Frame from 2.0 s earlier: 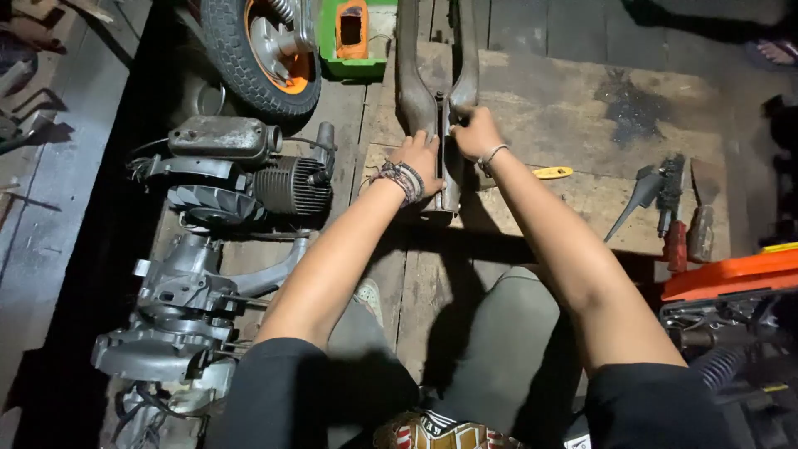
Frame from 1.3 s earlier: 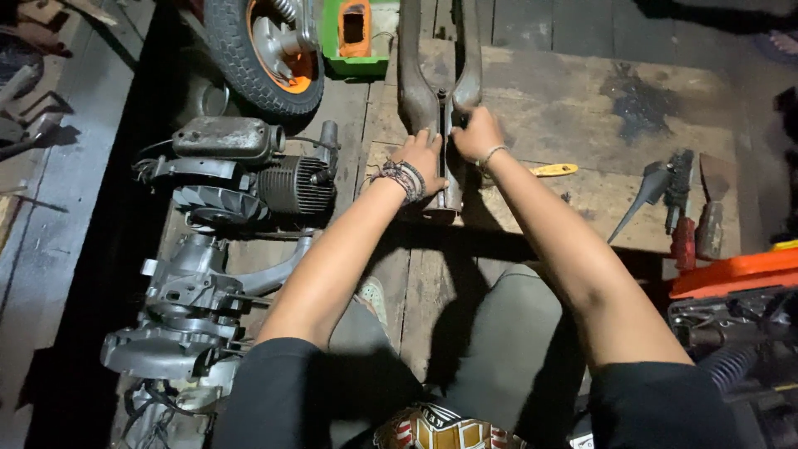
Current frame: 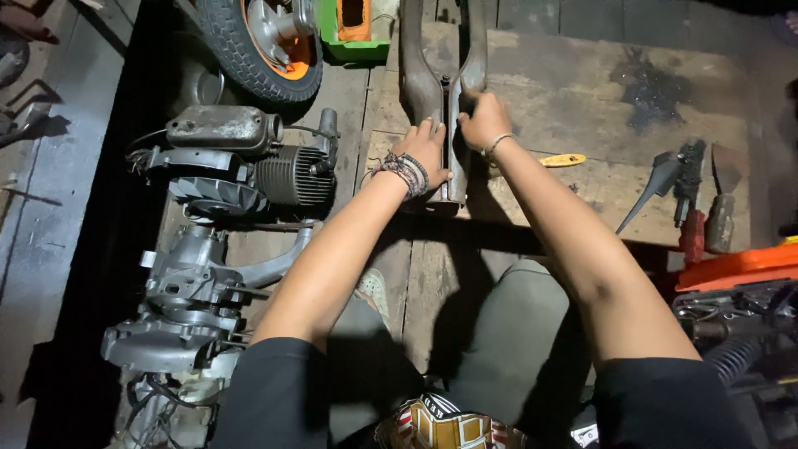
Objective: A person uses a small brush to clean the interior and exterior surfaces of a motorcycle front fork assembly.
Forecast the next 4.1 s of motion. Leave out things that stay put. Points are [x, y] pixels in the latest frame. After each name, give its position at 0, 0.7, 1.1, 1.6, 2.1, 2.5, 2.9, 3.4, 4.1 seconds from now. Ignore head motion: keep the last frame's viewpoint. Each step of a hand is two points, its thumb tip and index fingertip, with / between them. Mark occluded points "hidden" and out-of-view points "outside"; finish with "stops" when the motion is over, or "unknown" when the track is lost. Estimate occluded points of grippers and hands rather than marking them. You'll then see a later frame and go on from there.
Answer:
small thin dark metal scraping tool: [469, 104] [464, 109] [470, 106] [472, 101] [469, 101] [474, 99] [475, 108] [469, 176] [468, 207]
left hand: [451, 173]/[440, 127] [450, 172]/[441, 127] [450, 174]/[440, 127] [451, 172]/[440, 124] [451, 171]/[440, 123] [451, 171]/[439, 124] [450, 171]/[441, 124] [448, 181]/[438, 129] [439, 199]/[441, 143]
right hand: [461, 114]/[468, 109] [454, 116]/[459, 104] [461, 108]/[460, 98] [456, 103]/[462, 88] [454, 108]/[460, 90] [458, 102]/[463, 85] [462, 116]/[465, 96] [476, 183]/[470, 166] [468, 225]/[460, 199]

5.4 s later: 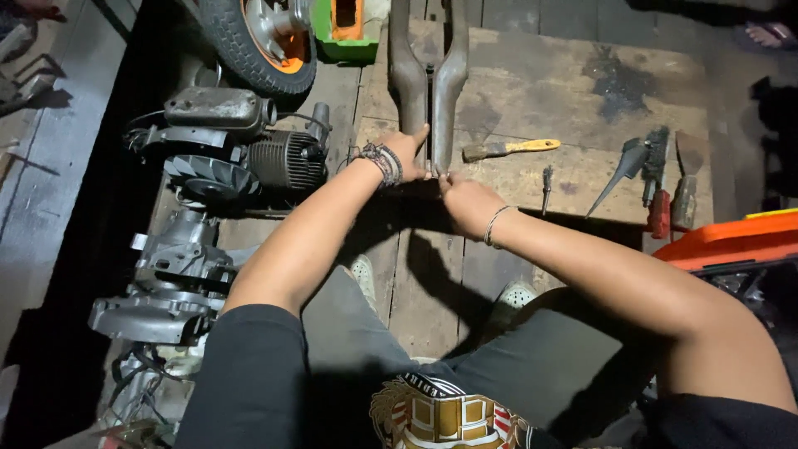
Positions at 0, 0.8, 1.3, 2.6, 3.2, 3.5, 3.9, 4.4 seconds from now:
small thin dark metal scraping tool: [440, 176] [450, 168] [455, 165] [449, 170] [451, 171] [448, 172] [450, 170] [455, 161]
right hand: [454, 208]/[442, 180] [461, 194]/[454, 169] [463, 194]/[458, 176] [462, 197]/[452, 171] [456, 196]/[452, 174] [454, 198]/[448, 171] [455, 195]/[451, 170] [458, 186]/[457, 161]

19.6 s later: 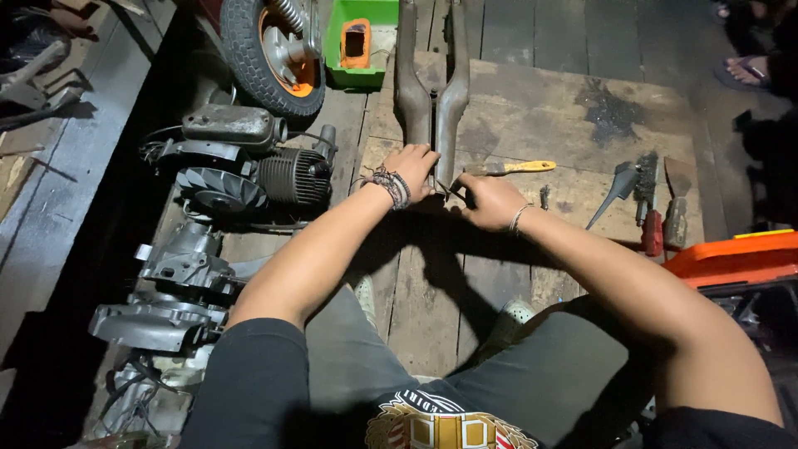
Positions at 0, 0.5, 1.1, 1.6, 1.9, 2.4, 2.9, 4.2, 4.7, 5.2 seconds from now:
right hand: [465, 213]/[463, 189] [462, 216]/[460, 192] [457, 219]/[455, 194] [451, 215]/[449, 197] [448, 218]/[449, 202] [449, 217]/[447, 201] [454, 221]/[450, 202] [451, 217]/[452, 208] stops

